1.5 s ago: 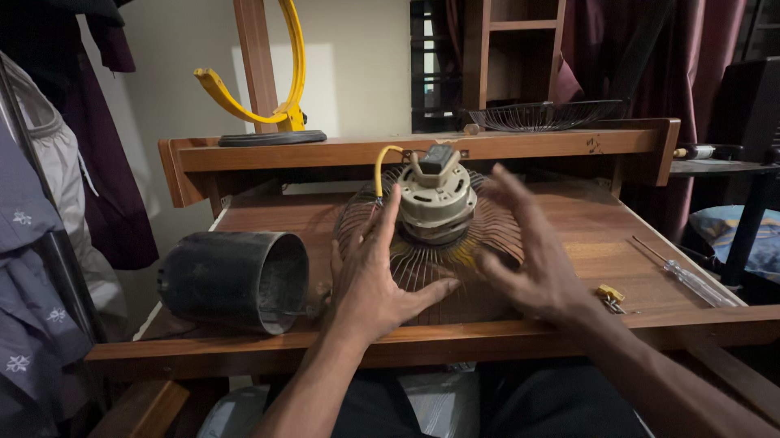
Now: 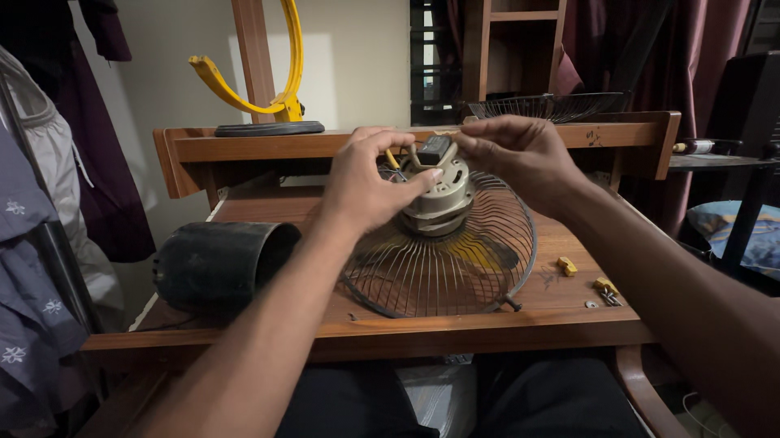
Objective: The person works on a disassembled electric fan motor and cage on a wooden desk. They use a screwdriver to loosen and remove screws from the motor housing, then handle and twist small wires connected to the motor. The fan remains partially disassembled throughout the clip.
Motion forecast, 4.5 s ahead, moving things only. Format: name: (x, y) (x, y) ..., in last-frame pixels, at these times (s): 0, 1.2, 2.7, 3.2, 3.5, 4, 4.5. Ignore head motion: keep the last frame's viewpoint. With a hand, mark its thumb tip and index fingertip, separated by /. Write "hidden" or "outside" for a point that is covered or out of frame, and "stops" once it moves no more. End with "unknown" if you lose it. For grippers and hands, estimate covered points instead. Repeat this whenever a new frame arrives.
left hand: (434, 183)/(408, 148) (427, 138)/(426, 132) (426, 139)/(424, 134) (426, 141)/(425, 139) (426, 141)/(427, 137) (428, 150)/(426, 139) (429, 153)/(424, 139)
right hand: (474, 144)/(463, 137) (449, 154)/(450, 156) (623, 269)/(615, 258) (638, 290)/(618, 278) (618, 290)/(601, 286) (596, 283)/(597, 288) (593, 282)/(600, 289)

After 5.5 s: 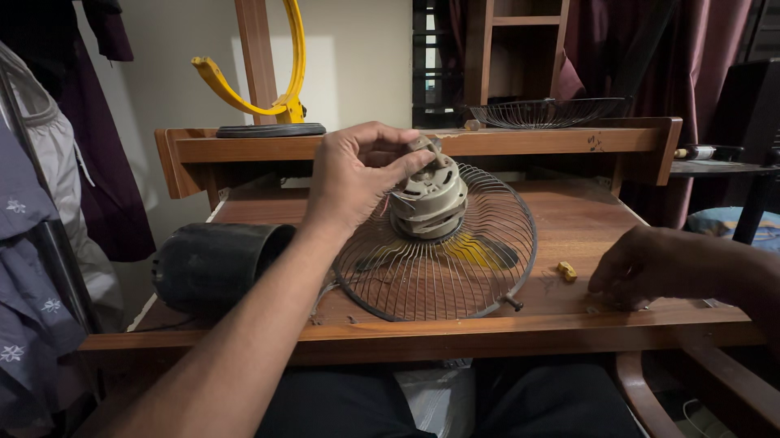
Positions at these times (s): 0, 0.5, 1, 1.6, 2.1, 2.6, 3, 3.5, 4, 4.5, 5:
right hand: (610, 298)/(605, 300) (532, 164)/(529, 165) (463, 170)/(457, 163) (459, 170)/(451, 171) (460, 162)/(452, 157) (467, 165)/(454, 154) (469, 169)/(457, 146) (461, 158)/(449, 150) (463, 164)/(453, 166) stops

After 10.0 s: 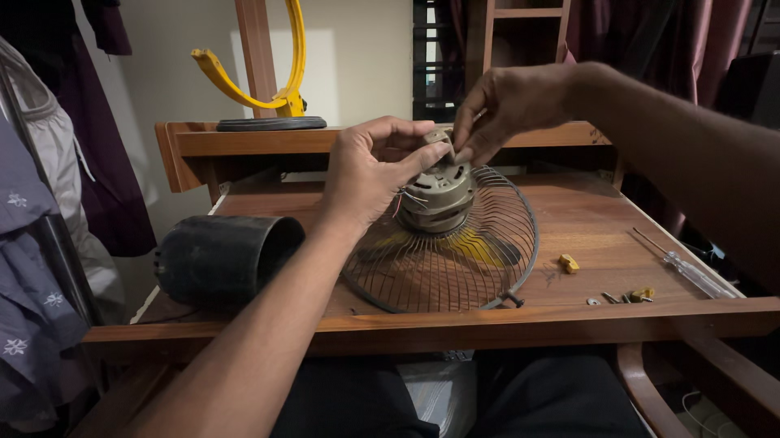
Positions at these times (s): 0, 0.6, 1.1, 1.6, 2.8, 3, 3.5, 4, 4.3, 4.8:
clear-handled screwdriver: (682, 265) (682, 265) (682, 265) (682, 265) (492, 62) (483, 81) (477, 85) (471, 89) (467, 90) (463, 95)
right hand: (469, 158)/(460, 157) (473, 151)/(463, 153) (478, 161)/(468, 156) (556, 141)/(547, 141) (485, 65)/(481, 70) (482, 86)/(495, 10) (480, 91)/outside (474, 98)/(486, 9) (470, 96)/(484, 7) (467, 100)/(474, 17)

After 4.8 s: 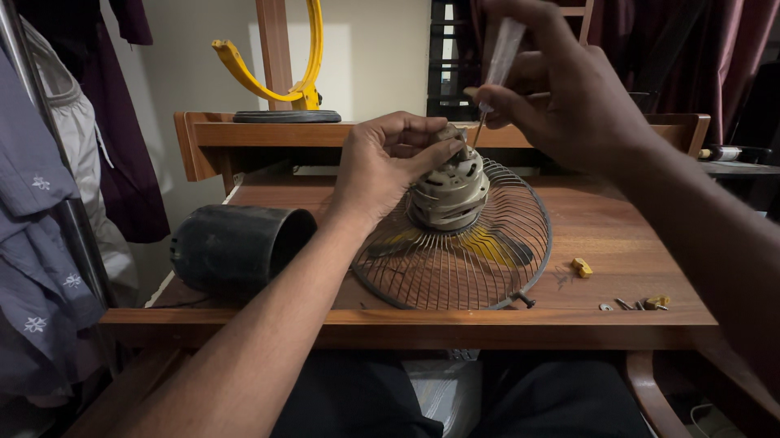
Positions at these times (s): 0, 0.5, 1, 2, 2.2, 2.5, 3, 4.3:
clear-handled screwdriver: (492, 84) (492, 82) (490, 87) (469, 93) (460, 88) (472, 85) (479, 82) (501, 58)
right hand: (486, 95)/(499, 8) (485, 95)/(501, 3) (483, 102)/(491, 9) (457, 88)/(469, 36) (466, 71)/(457, 30) (459, 69)/(466, 19) (486, 62)/(489, 25) (484, 57)/(516, 31)

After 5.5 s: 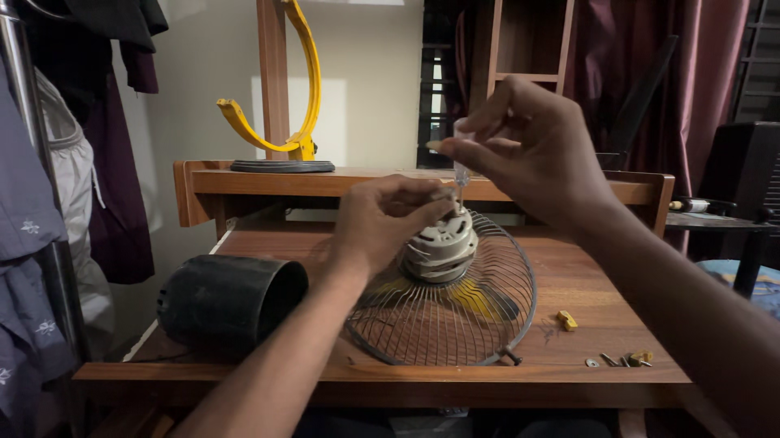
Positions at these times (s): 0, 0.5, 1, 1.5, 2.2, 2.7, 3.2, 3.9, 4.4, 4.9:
clear-handled screwdriver: (461, 168) (470, 160) (465, 154) (468, 152) (557, 111) (516, 183) (488, 232) (493, 143) (492, 149) (489, 151)
left hand: (444, 209)/(438, 193) (448, 214)/(440, 199) (433, 213)/(427, 194) (434, 240)/(444, 192) (419, 240)/(411, 206) (424, 231)/(428, 214) (424, 245)/(432, 203) (433, 238)/(431, 205) stops
right hand: (453, 145)/(473, 131) (462, 135)/(486, 119) (466, 141)/(481, 108) (472, 139)/(481, 106) (530, 114)/(546, 47) (474, 192)/(472, 213) (440, 273)/(470, 208) (492, 109)/(505, 89) (490, 122)/(505, 104) (487, 128)/(503, 111)

